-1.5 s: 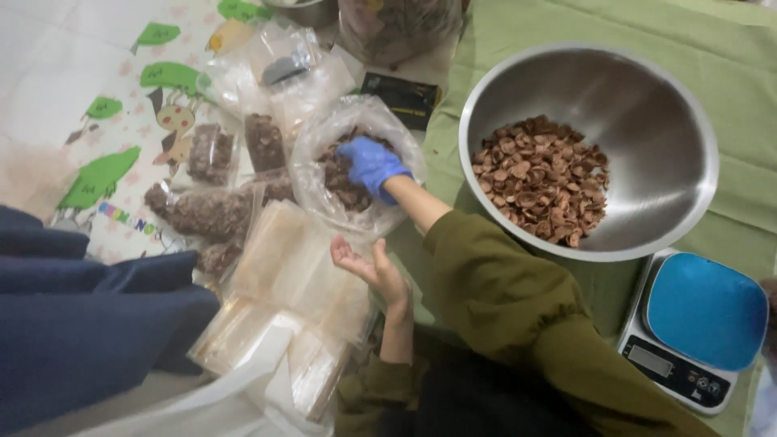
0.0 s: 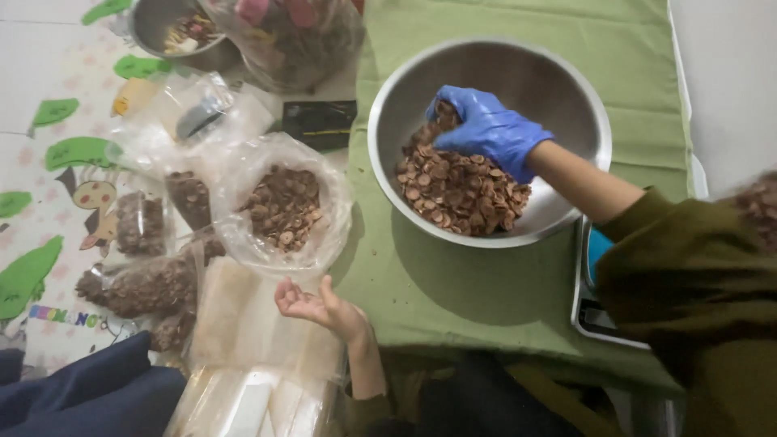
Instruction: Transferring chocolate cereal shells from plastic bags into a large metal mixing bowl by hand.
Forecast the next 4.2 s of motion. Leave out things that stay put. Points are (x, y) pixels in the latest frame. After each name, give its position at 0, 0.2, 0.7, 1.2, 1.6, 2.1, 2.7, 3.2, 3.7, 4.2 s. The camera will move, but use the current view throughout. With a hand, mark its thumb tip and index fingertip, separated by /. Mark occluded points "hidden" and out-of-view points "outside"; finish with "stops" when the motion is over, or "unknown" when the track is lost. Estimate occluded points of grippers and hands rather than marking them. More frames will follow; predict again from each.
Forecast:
handful of chocolate cereal shells: hidden hidden hidden hidden hidden hidden hidden hidden (275, 206) (285, 180)
right hand: (433, 147)/(434, 119) (451, 197)/(426, 179) (462, 169)/(438, 139) (295, 228)/(285, 211) (290, 223)/(290, 209) (290, 253)/(240, 222) (288, 248)/(248, 207) (302, 231)/(268, 219) (279, 227)/(269, 208) (275, 208)/(269, 196)

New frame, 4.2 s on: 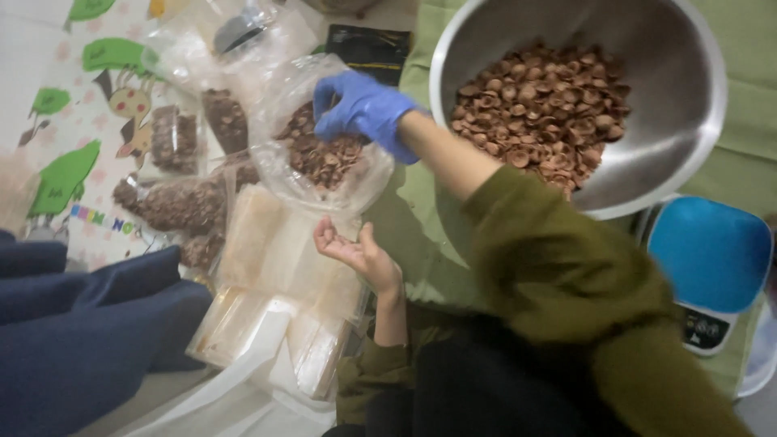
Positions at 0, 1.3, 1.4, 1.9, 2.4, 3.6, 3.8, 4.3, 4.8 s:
handful of chocolate cereal shells: hidden hidden hidden hidden hidden hidden (315, 138) (312, 114) (321, 83)
right hand: (322, 137)/(316, 123) (362, 129)/(357, 119) (328, 143)/(342, 155) (299, 176)/(286, 162) (311, 123)/(313, 111) (339, 168)/(299, 142) (324, 148)/(301, 141) (304, 142)/(296, 128) (318, 113)/(302, 94)

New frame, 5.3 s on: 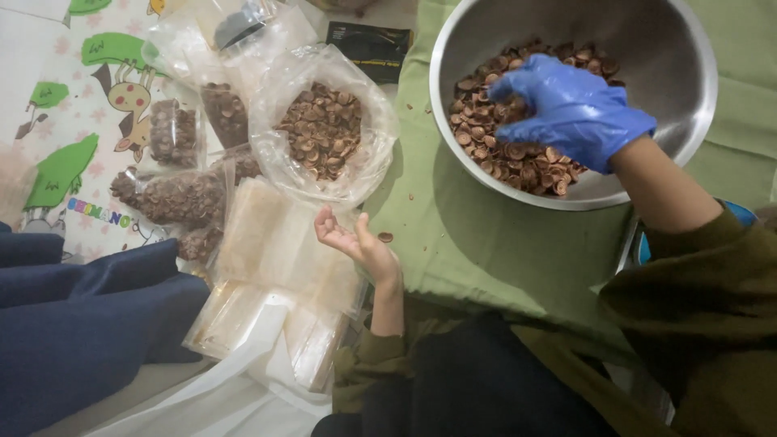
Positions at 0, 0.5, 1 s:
left hand: (362, 218)/(327, 212) (338, 228)/(319, 230) (341, 234)/(318, 230)
right hand: (496, 135)/(489, 100) (389, 226)/(389, 223) (429, 197)/(428, 193)

